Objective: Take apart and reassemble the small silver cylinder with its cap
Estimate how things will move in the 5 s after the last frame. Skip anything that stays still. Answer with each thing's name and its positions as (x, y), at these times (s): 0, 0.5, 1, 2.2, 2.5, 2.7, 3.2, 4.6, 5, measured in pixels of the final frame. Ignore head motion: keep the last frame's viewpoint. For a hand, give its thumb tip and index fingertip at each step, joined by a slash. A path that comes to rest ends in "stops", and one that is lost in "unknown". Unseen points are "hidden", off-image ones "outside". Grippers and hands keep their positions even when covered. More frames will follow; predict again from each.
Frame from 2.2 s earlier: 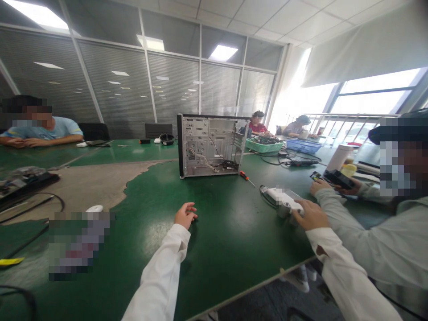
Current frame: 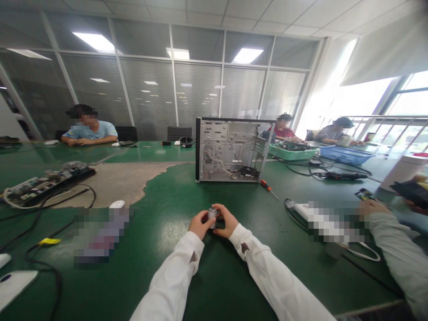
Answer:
left hand: (214, 220)/(213, 214) (213, 217)/(211, 210) (210, 214)/(211, 205) (214, 219)/(211, 212) (214, 222)/(209, 212) (213, 218)/(209, 211) (210, 214)/(212, 209) (208, 210)/(216, 213) (212, 214)/(215, 212)
right hand: (217, 232)/(214, 207) (213, 234)/(214, 209) (213, 235)/(214, 210) (212, 234)/(214, 212) (212, 238)/(212, 213) (213, 240)/(213, 211) (215, 236)/(214, 210) (216, 219)/(214, 216) (216, 219)/(214, 216)

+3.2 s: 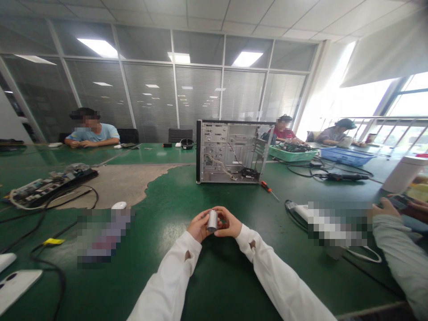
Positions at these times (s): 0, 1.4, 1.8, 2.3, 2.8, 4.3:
left hand: (210, 214)/(213, 210) (208, 210)/(217, 214) (212, 215)/(216, 213) (212, 215)/(215, 214) (213, 219)/(215, 211) (216, 228)/(211, 210)
right hand: (216, 236)/(214, 211) (216, 219)/(215, 217) (216, 219)/(214, 217) (215, 220)/(214, 218) (215, 224)/(215, 215) (217, 225)/(216, 211)

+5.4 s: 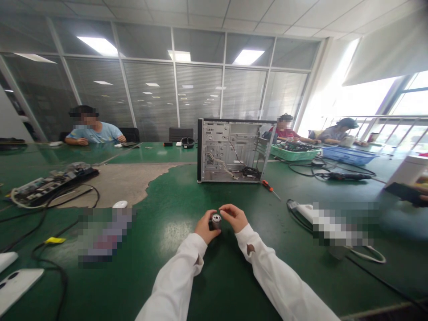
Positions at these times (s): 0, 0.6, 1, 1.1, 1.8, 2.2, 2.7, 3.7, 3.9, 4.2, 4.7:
small silver cylinder: (216, 221) (206, 215) (206, 215) (206, 215) (207, 216) (219, 220) (298, 225) (310, 231) stops
tiny dark cap: (219, 210) (227, 219) (227, 219) (227, 219) (226, 219) (226, 219) (226, 219) (269, 218) (310, 213) (318, 218) (316, 217)
left hand: (218, 232)/(217, 213) (201, 225)/(203, 208) (201, 225)/(203, 209) (201, 225)/(203, 209) (201, 224)/(203, 210) (212, 224)/(210, 209) (209, 218)/(207, 208) stops
right hand: (221, 213)/(220, 211) (234, 221)/(228, 218) (236, 221)/(229, 216) (236, 221)/(229, 216) (235, 218)/(228, 210) (219, 226)/(215, 218) (294, 224)/(293, 218) (273, 221)/(268, 219) (311, 215)/(308, 212) (321, 221)/(317, 218) (320, 221)/(314, 218)

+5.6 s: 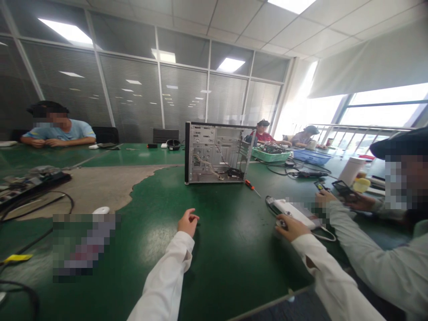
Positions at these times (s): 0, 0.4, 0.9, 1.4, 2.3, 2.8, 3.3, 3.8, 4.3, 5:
tiny dark cap: (232, 209) (203, 209) (198, 208) hidden hidden hidden hidden hidden hidden hidden
left hand: (196, 219)/(196, 210) (196, 218)/(194, 210) (201, 218)/(198, 210) (202, 217)/(201, 212) (199, 214)/(205, 214) (198, 215)/(203, 208) (198, 212)/(200, 210) (204, 218)/(198, 211) (198, 212)/(198, 209) (207, 218)/(200, 211)

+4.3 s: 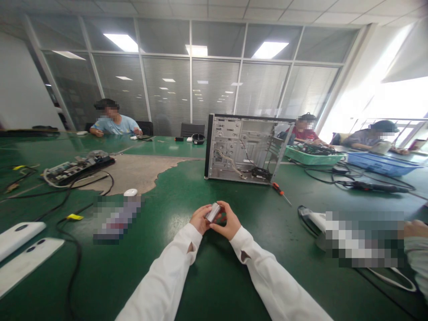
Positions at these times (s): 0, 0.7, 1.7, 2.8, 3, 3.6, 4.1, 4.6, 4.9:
tiny dark cap: hidden hidden hidden (216, 205) (218, 211) (217, 211) (218, 214) (219, 214) (223, 207)
left hand: (212, 208)/(212, 205) (220, 216)/(215, 207) (212, 208)/(220, 211) (221, 218)/(216, 206) (219, 218)/(217, 207) (219, 218)/(217, 207) (221, 224)/(220, 211) (223, 228)/(222, 215) (222, 226)/(220, 210)
right hand: (213, 227)/(217, 203) (216, 227)/(216, 206) (217, 221)/(218, 209) (221, 224)/(220, 202) (220, 219)/(219, 205) (218, 219)/(218, 206) (220, 214)/(218, 210) (220, 214)/(220, 213) (225, 209)/(224, 207)

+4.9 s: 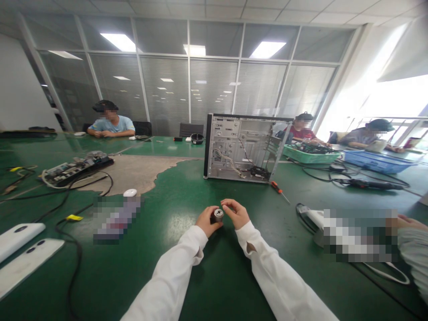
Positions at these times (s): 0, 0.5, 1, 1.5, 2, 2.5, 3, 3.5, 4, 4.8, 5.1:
small silver cylinder: (218, 216) (212, 211) (212, 211) (212, 210) (229, 222) (342, 258) (333, 250) stops
tiny dark cap: (223, 206) (229, 213) (228, 213) (228, 213) (228, 213) (228, 213) (228, 213) (228, 213) (267, 220) (350, 235) (345, 236)
left hand: (221, 225)/(220, 208) (206, 219)/(207, 203) (206, 221)/(209, 206) (205, 219)/(209, 207) (210, 223)/(218, 208) (211, 219)/(215, 207) unknown
right hand: (224, 207)/(223, 206) (233, 216)/(230, 212) (238, 215)/(234, 211) (237, 217)/(233, 208) (229, 232)/(228, 216) (329, 253)/(348, 242) (290, 245)/(289, 231) (286, 246)/(282, 233) (232, 223)/(222, 213) (350, 240)/(351, 234) (345, 238)/(346, 237)

